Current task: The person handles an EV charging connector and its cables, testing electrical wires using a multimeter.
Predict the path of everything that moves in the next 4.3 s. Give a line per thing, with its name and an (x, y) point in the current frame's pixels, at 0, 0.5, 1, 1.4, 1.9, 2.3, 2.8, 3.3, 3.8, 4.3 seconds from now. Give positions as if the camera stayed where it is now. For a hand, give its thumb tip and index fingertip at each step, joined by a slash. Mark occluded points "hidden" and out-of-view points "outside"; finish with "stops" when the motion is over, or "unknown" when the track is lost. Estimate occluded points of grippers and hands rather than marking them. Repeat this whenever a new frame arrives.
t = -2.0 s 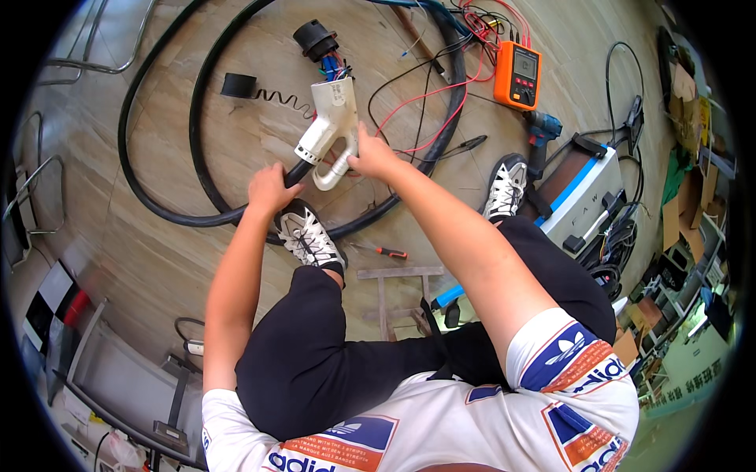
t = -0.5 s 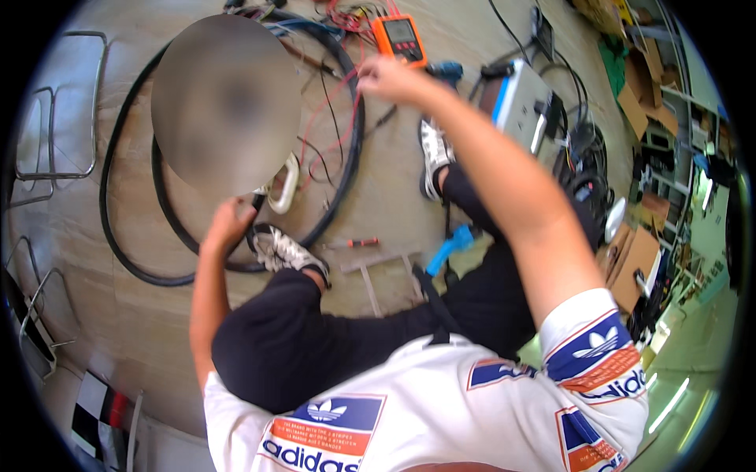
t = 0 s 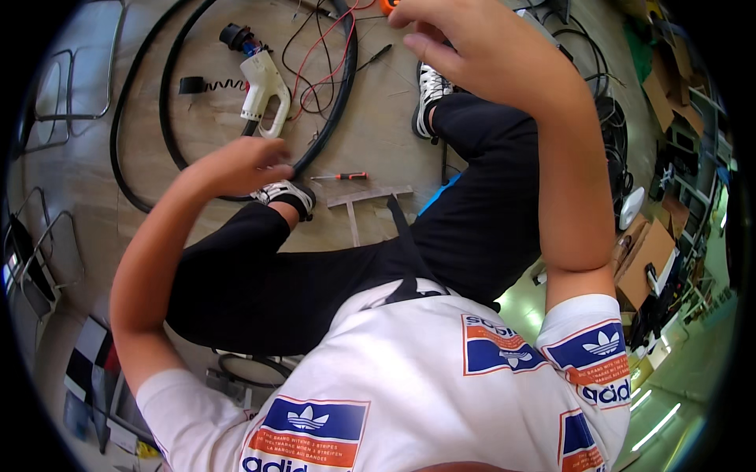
left hand: (287, 175)/(284, 158) (378, 215)/(375, 210) (337, 154)/(329, 144) (306, 55)/(297, 51) (275, 19)/(264, 12) stops
right hand: (416, 33)/(417, 29) outside outside outside outside outside outside outside outside outside

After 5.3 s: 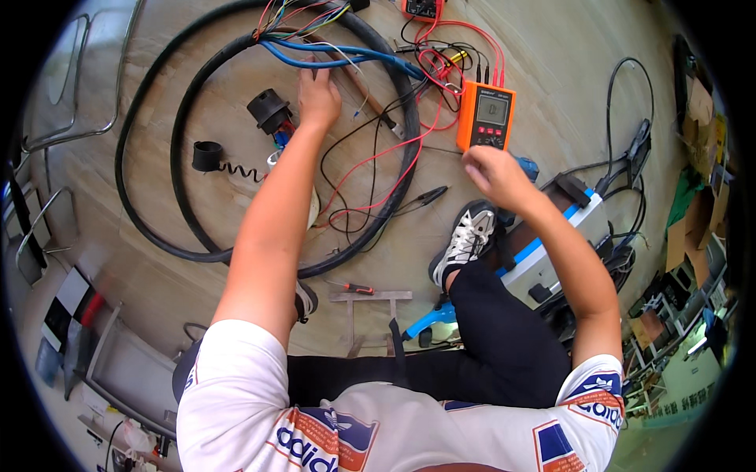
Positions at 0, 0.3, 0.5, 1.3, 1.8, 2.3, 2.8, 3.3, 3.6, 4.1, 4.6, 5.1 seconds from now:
orange and black screwdriver: (354, 288) (354, 288) (354, 288) (360, 287) (360, 288) (401, 266) (431, 182) (435, 190) stops
black test lead with probe: hidden hidden hidden hidden hidden hidden hidden (420, 46) (424, 42) (451, 38) (463, 70) (456, 83)
left hand: (331, 79)/(331, 63) (335, 121)/(336, 111) (347, 163)/(344, 158) (347, 285)/(347, 280) (348, 282)/(346, 279) (388, 265)/(383, 260) (418, 181)/(413, 174) (420, 38)/(390, 21) (424, 27)/(414, 30) (446, 12)/(456, 21) (451, 25)/(456, 29) (464, 40)/(471, 45)
right hand: (470, 169)/(470, 160) (457, 212)/(451, 205) (457, 204)/(455, 198) (432, 223)/(434, 220) (435, 214)/(438, 210) (466, 166)/(467, 164) (471, 199)/(473, 193) (455, 155)/(455, 150) (471, 101)/(467, 99) (462, 47)/(462, 30) (490, 118)/(490, 113) (476, 94)/(473, 73)

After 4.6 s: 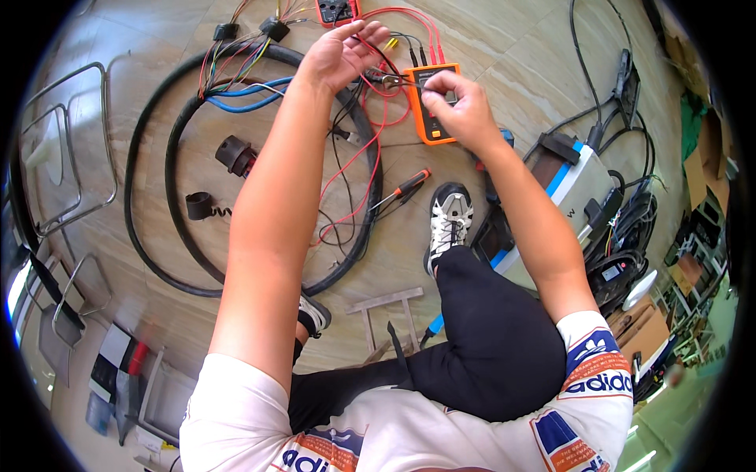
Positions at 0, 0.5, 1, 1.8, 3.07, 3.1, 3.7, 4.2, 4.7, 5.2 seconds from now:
red test lead with probe: hidden hidden (382, 161) (360, 94) (371, 56) (372, 57) (380, 74) (379, 108) (359, 180) (386, 184)
black test lead with probe: (384, 61) (383, 77) (359, 107) (357, 114) (345, 91) (346, 91) (325, 104) (336, 90) (321, 125) (319, 156)
left hand: (359, 21)/(369, 23) (370, 33)/(381, 34) (361, 56)/(372, 62) (336, 68)/(353, 64) (312, 60)/(319, 57) (313, 59)/(321, 56) (303, 67)/(316, 65) (314, 60)/(330, 59) (324, 97)/(333, 95) (319, 161)/(321, 135)
right hand: (427, 100)/(427, 95) (413, 79)/(403, 59) (375, 150)/(375, 155) (359, 109)/(345, 84) (432, 4)/(423, 9) (430, 5)/(426, 8) (425, 40)/(431, 55) (419, 118)/(421, 113) (339, 246)/(339, 257) (322, 248)/(324, 241)

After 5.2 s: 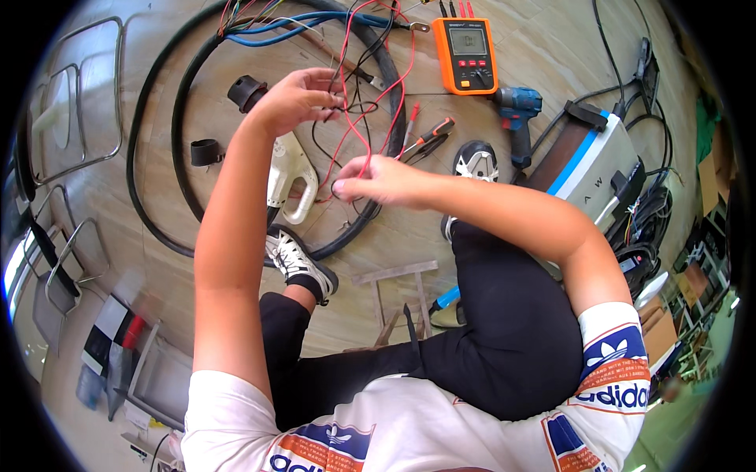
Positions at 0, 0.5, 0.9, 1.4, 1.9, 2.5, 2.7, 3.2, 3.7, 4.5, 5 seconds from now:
red test lead with probe: (410, 125) (410, 110) (410, 109) (416, 122) (394, 118) (389, 131) (316, 138) (384, 129) (364, 176) (378, 138) (358, 199)
black test lead with probe: (339, 94) (363, 131) (379, 133) (381, 154) (343, 144) (379, 230) (374, 269) (332, 286) hidden hidden hidden
left hand: (338, 97)/(342, 77) (365, 145)/(353, 129) (381, 141)/(375, 138) (374, 170)/(376, 159) (355, 142)/(363, 132) (361, 253)/(372, 234) (358, 291)/(365, 275) (330, 287)/(331, 278) (317, 106)/(316, 104) (382, 71)/(386, 70) (388, 171)/(385, 178)
right hand: (336, 188)/(337, 186) (387, 120)/(388, 125) (387, 121)/(384, 128) (378, 151)/(375, 150) (358, 144)/(349, 133) (350, 177)/(339, 144) (365, 157)/(347, 119) (403, 57)/(390, 64) (376, 112)/(356, 130) (383, 62)/(366, 82) (372, 33)/(372, 34)

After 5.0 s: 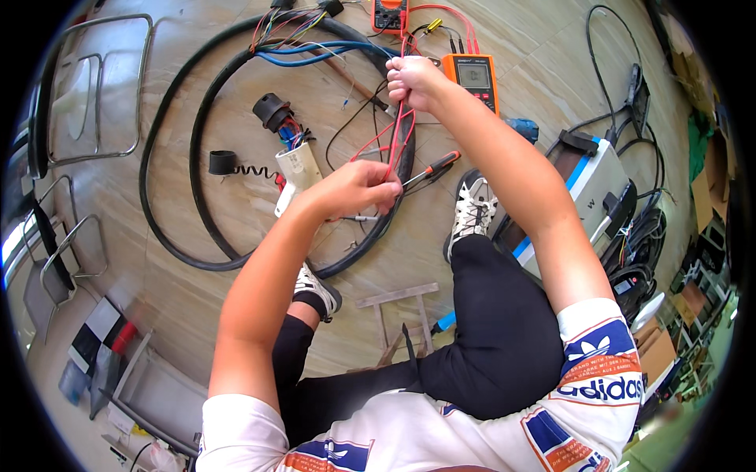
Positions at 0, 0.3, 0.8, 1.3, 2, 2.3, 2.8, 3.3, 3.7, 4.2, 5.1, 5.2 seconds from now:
red test lead with probe: (369, 216) (349, 180) (306, 239) (354, 199) (283, 239) (337, 266) (371, 258) (330, 239) (346, 232) (349, 230) (363, 258) (363, 254)
black test lead with probe: hidden hidden hidden hidden (354, 256) (323, 270) (354, 254) (356, 213) (349, 216) (348, 218) (368, 249) (366, 244)
left hand: (399, 191)/(395, 197) (383, 228)/(386, 236) (387, 294)/(389, 301) (392, 253)/(383, 265) (358, 282)/(348, 280) (339, 284)/(332, 281) (359, 286)/(351, 278) (304, 242)/(305, 233) (326, 229)/(327, 221) (332, 223)/(330, 206) (347, 257)/(347, 252) (347, 252)/(346, 248)
right hand: (389, 65)/(390, 66) (393, 42)/(390, 44) (412, 6)/(417, 12) (436, 112)/(427, 123) (385, 205)/(413, 205) (408, 176)/(441, 181) (377, 251)/(358, 225) (358, 231)/(367, 241) (349, 230)/(352, 241) (354, 232)/(355, 248) (367, 259)/(374, 259) (366, 254)/(375, 254)

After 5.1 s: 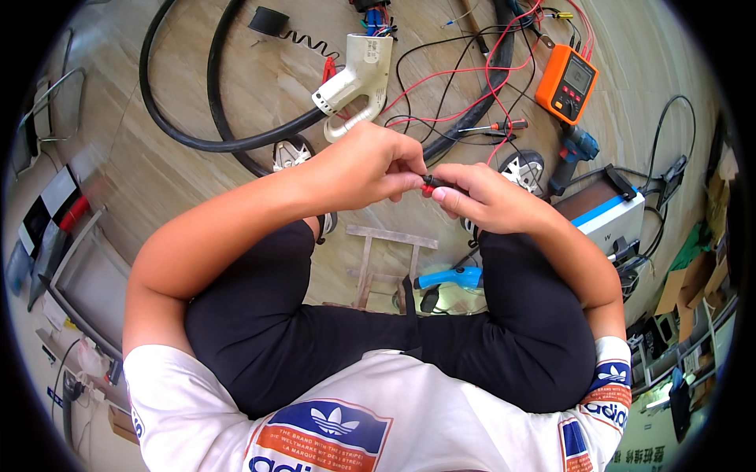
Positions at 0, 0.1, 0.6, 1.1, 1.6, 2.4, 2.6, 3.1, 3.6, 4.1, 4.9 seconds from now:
red test lead with probe: (430, 191) (432, 186) (430, 188) (433, 183) (433, 180) (453, 152) (450, 139) (457, 127) (462, 109) (463, 119) (479, 98)
black test lead with probe: (441, 183) (440, 176) (438, 182) (443, 177) (443, 172) (464, 148) (461, 135) (466, 122) (471, 108) (471, 116) (488, 96)
left hand: (414, 182)/(413, 175) (416, 176)/(414, 170) (417, 183)/(412, 174) (426, 178)/(420, 171) (423, 169)/(415, 166) (366, 40)/(354, 32) (374, 31)/(361, 30) (372, 26)/(365, 27) (383, 18)/(376, 17) (396, 23)/(390, 12) (386, 51)/(343, 21)
right hand: (436, 195)/(435, 196) (437, 187)/(439, 191) (437, 192)/(435, 195) (434, 189)/(440, 190) (438, 184)/(444, 189) (457, 155)/(454, 168) (455, 139)/(457, 154) (460, 126)/(463, 144) (464, 110)/(457, 123) (465, 121)/(457, 130) (480, 98)/(473, 108)

